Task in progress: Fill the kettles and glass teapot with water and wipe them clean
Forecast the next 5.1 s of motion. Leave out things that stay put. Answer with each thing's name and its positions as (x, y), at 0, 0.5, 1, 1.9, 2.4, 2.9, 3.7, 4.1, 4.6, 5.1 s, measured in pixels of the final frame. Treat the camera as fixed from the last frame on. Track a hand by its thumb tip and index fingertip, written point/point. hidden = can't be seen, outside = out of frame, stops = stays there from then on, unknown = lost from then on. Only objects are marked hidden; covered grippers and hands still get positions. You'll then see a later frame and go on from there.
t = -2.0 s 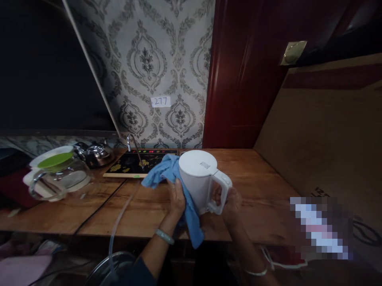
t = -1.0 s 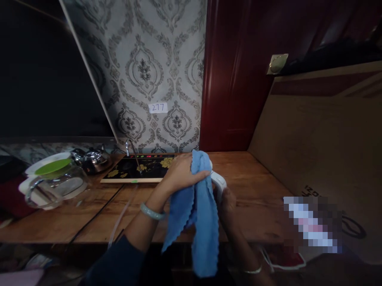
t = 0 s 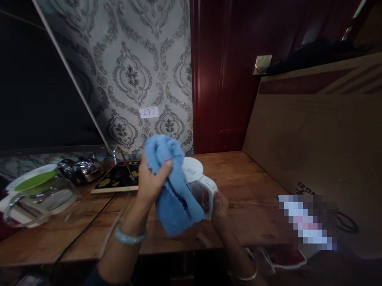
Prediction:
white electric kettle: (194, 183) (207, 192) (196, 191) (201, 190) (187, 186) (193, 184) (187, 185) (189, 190) (188, 189) (188, 179)
blue cleaning cloth: (172, 184) (184, 190) (180, 185) (187, 194) (169, 207) (178, 194) (181, 218) (165, 190) (170, 207) (188, 214)
left hand: (172, 161)/(166, 151) (201, 163)/(199, 158) (179, 156)/(180, 150) (198, 185)/(196, 181) (166, 194)/(158, 178) (181, 171)/(180, 165) (172, 205)/(173, 195) (161, 164)/(168, 160) (165, 186)/(171, 184) (194, 214)/(183, 199)

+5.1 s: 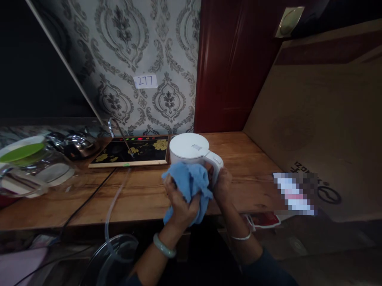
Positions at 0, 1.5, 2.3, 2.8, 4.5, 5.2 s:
white electric kettle: (190, 155) (189, 160) (191, 160) (191, 162) (191, 152) (190, 165)
blue cleaning cloth: (190, 187) (194, 217) (178, 196) (174, 198) (185, 173) (174, 186)
left hand: (196, 187)/(185, 174) (197, 199)/(196, 200) (171, 176)/(172, 174) (164, 175)/(162, 169) (194, 181)/(191, 167) (171, 172)/(171, 167)
right hand: (224, 168)/(211, 175) (223, 169)/(211, 177) (208, 170)/(210, 167) (207, 170)/(210, 167) (208, 170)/(208, 164) (207, 169)/(207, 166)

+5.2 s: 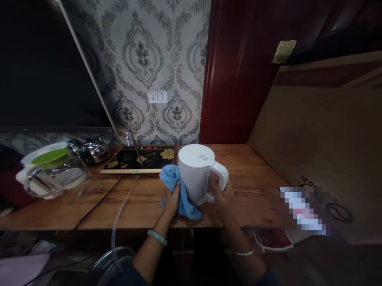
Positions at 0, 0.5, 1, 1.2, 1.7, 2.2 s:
white electric kettle: (196, 173) (195, 173) (196, 172) (196, 170) (199, 166) (219, 161)
blue cleaning cloth: (180, 194) (182, 202) (184, 211) (185, 216) (188, 211) (190, 206)
right hand: (213, 178)/(213, 176) (212, 178)/(214, 175) (213, 178)/(213, 175) (212, 178)/(212, 175) (213, 173)/(212, 178) (235, 160)/(233, 166)

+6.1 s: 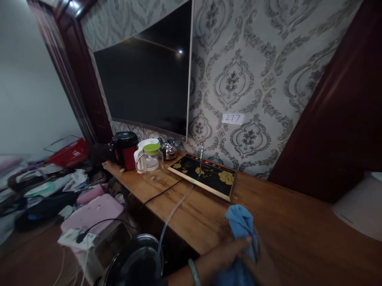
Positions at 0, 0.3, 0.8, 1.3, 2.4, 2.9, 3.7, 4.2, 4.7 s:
blue cleaning cloth: (240, 240) (259, 259) (256, 270) (255, 268) (272, 243) (262, 236) (262, 246) stops
clear glass teapot: (152, 160) (152, 160) (151, 161) (152, 161) (188, 195) (200, 197) (198, 200) stops
green teapot lid: (152, 148) (152, 148) (152, 147) (153, 147) (192, 171) (205, 174) (200, 175) stops
left hand: (251, 243)/(256, 240) (189, 190)/(190, 194) (144, 158)/(141, 156) (148, 157)/(142, 164) (179, 182)/(171, 191) (192, 185)/(185, 196) (192, 186)/(186, 198) (190, 186)/(184, 200) (191, 186)/(183, 201)
right hand: (240, 243)/(244, 223) (268, 238)/(277, 236) (266, 238)/(268, 234) (265, 238)/(269, 236) (272, 219)/(283, 204) (256, 235)/(252, 219) (191, 181)/(196, 166) (188, 179)/(196, 170) (189, 182)/(194, 172)

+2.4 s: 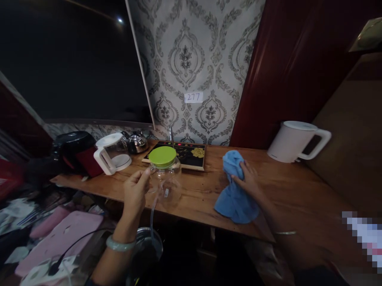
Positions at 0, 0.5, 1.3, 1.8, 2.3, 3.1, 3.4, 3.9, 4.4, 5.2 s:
blue cleaning cloth: (236, 191) (229, 189) (230, 184) stops
clear glass teapot: (165, 180) (177, 178) (176, 180) (176, 182) (176, 182) (176, 180) (176, 178) (178, 175) (180, 172) (181, 169)
green teapot lid: (162, 156) (175, 155) (172, 157) (170, 159) (171, 158) (172, 156) (172, 149) (205, 167) (207, 187) (196, 213)
left hand: (151, 170)/(146, 182) (166, 169)/(162, 181) (166, 170)/(164, 183) (164, 171)/(162, 185) stops
right hand: (233, 174)/(239, 161) (226, 190)/(222, 180) (165, 166)/(167, 151) (161, 165)/(168, 155) (164, 167)/(166, 157) (166, 168)/(163, 156) (169, 159)/(164, 148) (215, 160)/(208, 161) (215, 178)/(209, 180) (200, 203)/(197, 202)

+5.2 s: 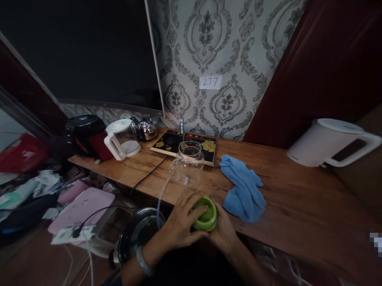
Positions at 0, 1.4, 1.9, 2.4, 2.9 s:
clear glass teapot: (190, 163) (187, 161) (182, 160) (184, 159) (186, 161)
green teapot lid: (204, 214) (130, 165) (130, 166) (132, 165) (127, 166)
left hand: (209, 237)/(210, 209) (135, 167)/(126, 160) (134, 166)/(128, 162) (139, 163)/(133, 158) (178, 161)/(177, 148)
right hand: (207, 199)/(203, 199) (162, 181)/(164, 162) (181, 173)/(178, 171) (194, 170)/(191, 170) (192, 173)/(198, 159)

